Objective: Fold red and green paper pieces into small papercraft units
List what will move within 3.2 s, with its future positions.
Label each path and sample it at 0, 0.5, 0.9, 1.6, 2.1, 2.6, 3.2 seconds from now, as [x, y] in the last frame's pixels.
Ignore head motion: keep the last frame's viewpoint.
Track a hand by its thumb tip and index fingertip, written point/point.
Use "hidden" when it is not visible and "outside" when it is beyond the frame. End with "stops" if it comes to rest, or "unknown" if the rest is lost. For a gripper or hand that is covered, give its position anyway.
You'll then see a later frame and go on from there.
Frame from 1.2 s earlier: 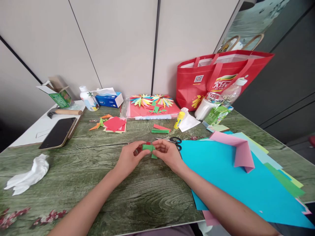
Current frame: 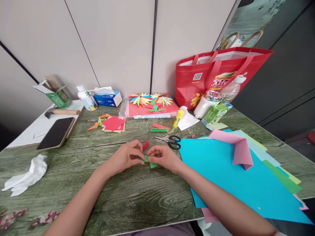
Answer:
green paper strip: [150, 161] [147, 154] [147, 153] [149, 156] [148, 155] [145, 153] [145, 152]
left hand: [146, 163]/[148, 164] [147, 153]/[145, 153] [149, 151]/[145, 150] [150, 151]/[146, 153] [150, 150]/[144, 154] [149, 156]/[144, 151] [151, 156]/[146, 153]
right hand: [146, 160]/[147, 156] [147, 158]/[147, 152] [147, 158]/[149, 152] [146, 159]/[147, 154] [147, 158]/[146, 150] [146, 159]/[146, 152] [145, 160]/[151, 159]

